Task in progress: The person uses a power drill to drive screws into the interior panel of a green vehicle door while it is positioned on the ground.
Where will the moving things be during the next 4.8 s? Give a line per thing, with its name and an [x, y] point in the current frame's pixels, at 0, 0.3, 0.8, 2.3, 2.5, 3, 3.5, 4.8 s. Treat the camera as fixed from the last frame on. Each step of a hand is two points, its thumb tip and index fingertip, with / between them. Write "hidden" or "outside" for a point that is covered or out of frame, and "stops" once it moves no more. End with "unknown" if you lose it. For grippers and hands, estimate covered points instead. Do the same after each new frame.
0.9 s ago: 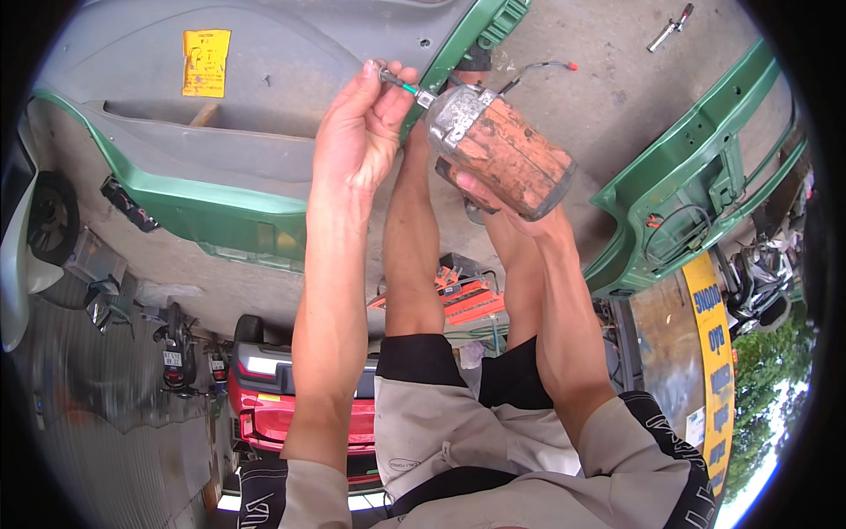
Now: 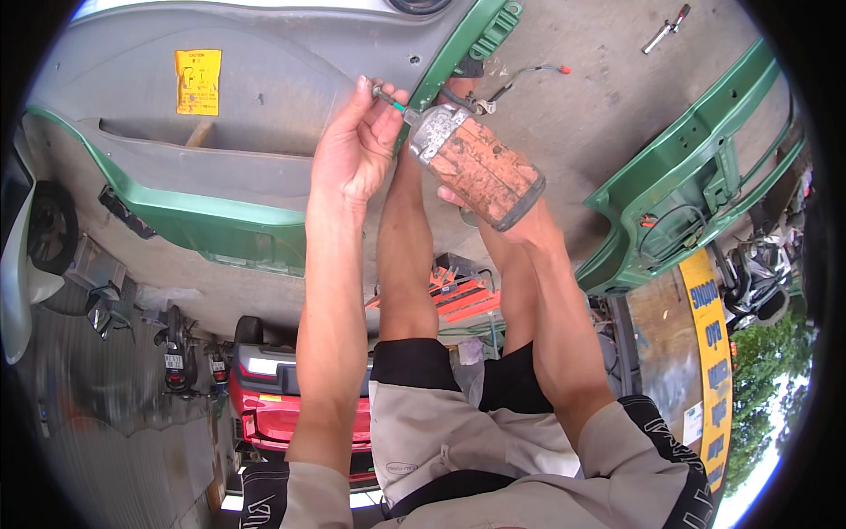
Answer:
worn orange cordless drill: [478, 167] [479, 170] [480, 141] [472, 112] [483, 110] [482, 115] [479, 113] [485, 119]
small metal screw: [375, 90] [415, 82] [411, 63] [404, 65] stops
left hand: [355, 83]/[374, 86] [400, 72]/[420, 84] [420, 77]/[427, 74] [457, 83]/[433, 60] [454, 82]/[432, 61] [460, 90]/[433, 68] [446, 84]/[424, 63] [455, 93]/[433, 71]
right hand: [447, 194]/[453, 136] [480, 188]/[487, 148] [485, 165]/[490, 127] [499, 136]/[508, 118] [514, 146]/[512, 122] [508, 135]/[506, 104] [509, 146]/[506, 122] [520, 143]/[515, 117]

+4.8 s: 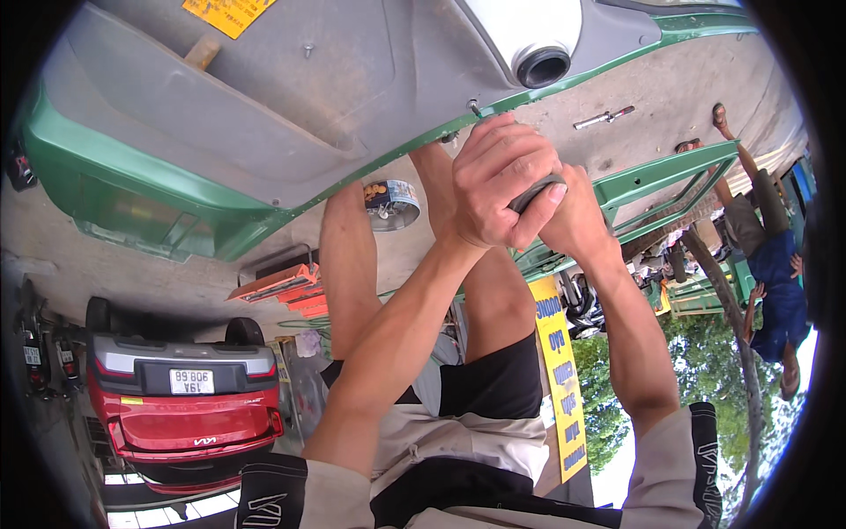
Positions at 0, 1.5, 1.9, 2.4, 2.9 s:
worn orange cordless drill: [531, 189] [536, 179] [541, 183] [488, 166] [414, 313]
left hand: [560, 186]/[555, 163] [551, 185]/[551, 162] [557, 194]/[557, 170] [458, 96]/[473, 115] [380, 266]/[396, 267]
right hand: [523, 203]/[525, 182] [520, 187]/[523, 177] [522, 188]/[523, 175] [500, 198]/[512, 167] [440, 283]/[438, 269]

